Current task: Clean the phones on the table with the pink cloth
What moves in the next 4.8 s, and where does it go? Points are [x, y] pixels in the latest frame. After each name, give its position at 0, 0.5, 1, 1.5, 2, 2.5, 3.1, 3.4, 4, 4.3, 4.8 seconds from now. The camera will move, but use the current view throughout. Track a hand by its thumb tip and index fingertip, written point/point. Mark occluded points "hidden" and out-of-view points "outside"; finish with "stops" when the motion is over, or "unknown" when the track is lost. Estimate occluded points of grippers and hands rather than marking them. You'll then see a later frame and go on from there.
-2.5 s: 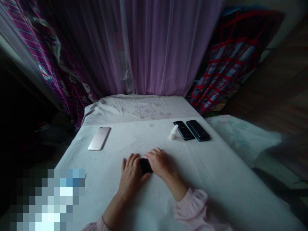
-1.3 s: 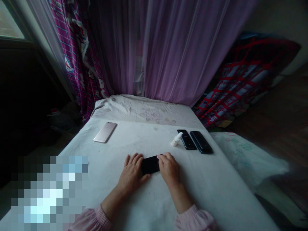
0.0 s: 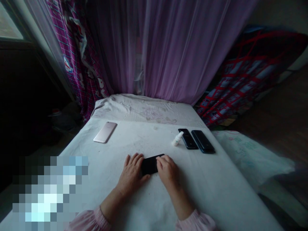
white phone with black screen: [151, 165] [151, 165] [152, 164] [153, 163] [154, 161] [153, 161] [153, 159] [152, 159] [151, 158] [151, 155] [148, 153]
pink cloth: [157, 158] [163, 161] [167, 163] [161, 166] [153, 167] [166, 159] [157, 160] [149, 160] [161, 151] [162, 147] [158, 150]
left hand: [148, 175]/[146, 159] [148, 175]/[145, 158] [148, 175]/[145, 159] [150, 172]/[146, 158] [148, 166]/[147, 159] [148, 166]/[147, 159] [147, 164]/[147, 159] [144, 163]/[146, 160] [145, 163]/[146, 160] [145, 163]/[146, 161] [142, 161]/[144, 162]
right hand: [160, 160]/[155, 159] [165, 163]/[161, 161] [169, 165]/[165, 164] [165, 168]/[160, 165] [157, 169]/[152, 166] [169, 163]/[165, 159] [162, 163]/[156, 159] [151, 161]/[146, 159] [163, 152]/[159, 149] [164, 146]/[162, 145] [158, 150]/[157, 151]

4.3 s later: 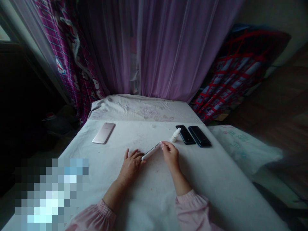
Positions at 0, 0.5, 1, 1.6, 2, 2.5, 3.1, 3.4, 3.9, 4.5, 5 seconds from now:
white phone with black screen: [150, 152] [147, 151] [152, 157] [151, 160] [151, 159] [151, 162] [153, 162] [153, 162] [151, 162] [151, 162] [155, 162]
pink cloth: [161, 144] [158, 147] [170, 151] [160, 150] [161, 154] [160, 154] [165, 162] [163, 151] [156, 154] [157, 154] [166, 153]
left hand: [145, 160]/[146, 159] [142, 158]/[144, 160] [142, 164]/[148, 158] [155, 169]/[147, 153] [150, 168]/[149, 152] [148, 170]/[149, 154] [149, 170]/[150, 154] [150, 170]/[151, 154] [146, 170]/[145, 156] stops
right hand: [163, 143]/[160, 142] [157, 147]/[156, 148] [171, 150]/[170, 150] [162, 150]/[159, 150] [164, 156]/[159, 155] [161, 155]/[157, 154] [168, 163]/[162, 162] [165, 153]/[160, 152] [158, 155]/[154, 155] [160, 154]/[154, 155] [169, 154]/[163, 154]

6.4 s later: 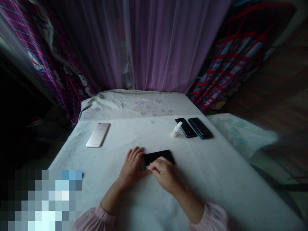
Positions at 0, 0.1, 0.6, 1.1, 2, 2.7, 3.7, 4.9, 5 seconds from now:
pink cloth: [149, 167] [149, 168] [170, 163] [157, 167] [166, 162] [169, 163] [162, 153] [162, 165] [167, 158]
right hand: [151, 166]/[150, 170] [151, 167]/[151, 173] [172, 162]/[171, 166] [160, 165]/[158, 170] [167, 160]/[168, 165] [170, 161]/[170, 166] [164, 152]/[163, 156] [163, 163]/[164, 168] [167, 158]/[168, 161]

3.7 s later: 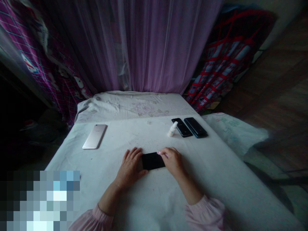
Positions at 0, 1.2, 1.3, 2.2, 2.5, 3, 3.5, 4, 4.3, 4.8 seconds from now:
white phone with black screen: [154, 160] [155, 160] [155, 160] [155, 161] [156, 159] [156, 159] [156, 160] [157, 159] [159, 156] [154, 153]
pink cloth: [159, 153] [159, 164] [164, 158] [158, 153] [152, 166] [152, 162] [158, 154] [176, 161] [177, 158] [163, 146]
left hand: [145, 170]/[144, 154] [147, 171]/[144, 154] [147, 171]/[144, 154] [146, 170]/[144, 155] [146, 170]/[144, 155] [146, 170]/[144, 154] [146, 170]/[144, 154] [147, 169]/[148, 156] [146, 158]/[147, 156] [143, 156]/[145, 153]
right hand: [161, 152]/[160, 156] [160, 163]/[161, 167] [164, 157]/[165, 161] [159, 153]/[158, 156] [154, 165]/[154, 169] [152, 161]/[153, 166] [159, 154]/[158, 158] [174, 152]/[175, 151] [176, 150]/[175, 150] [166, 148]/[160, 144]

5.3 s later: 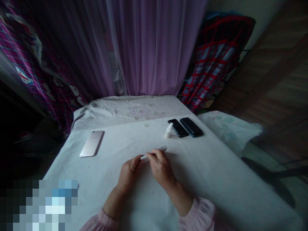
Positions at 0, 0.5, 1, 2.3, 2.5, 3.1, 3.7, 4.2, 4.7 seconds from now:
pink cloth: [148, 155] [165, 146] [165, 153] [157, 161] [156, 149] [161, 163] [181, 163] [174, 155] [162, 155]
left hand: [141, 161]/[144, 157] [142, 161]/[144, 158] [140, 159]/[141, 156] [148, 172]/[150, 162] [148, 171]/[150, 162] [150, 169]/[151, 162] [153, 166]/[155, 148] [150, 168]/[146, 154] [150, 167]/[146, 156]
right hand: [151, 157]/[145, 153] [167, 146]/[162, 143] [165, 149]/[162, 147] [160, 161]/[154, 161] [158, 151]/[154, 151] [162, 162]/[157, 162] [179, 158]/[175, 155] [170, 147]/[168, 147] [165, 155]/[159, 155]

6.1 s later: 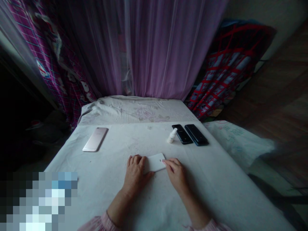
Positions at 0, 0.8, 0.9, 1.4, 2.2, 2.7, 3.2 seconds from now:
pink cloth: [165, 162] [164, 160] [164, 159] [142, 160] [150, 168] [146, 172] [150, 172]
left hand: [150, 171]/[147, 159] [148, 173]/[144, 158] [144, 174]/[140, 160] stops
right hand: [167, 163]/[161, 160] [167, 162]/[162, 160] [168, 160]/[162, 158] [145, 161]/[140, 161] [154, 170]/[147, 168] [150, 174]/[143, 171] [155, 171]/[148, 172]

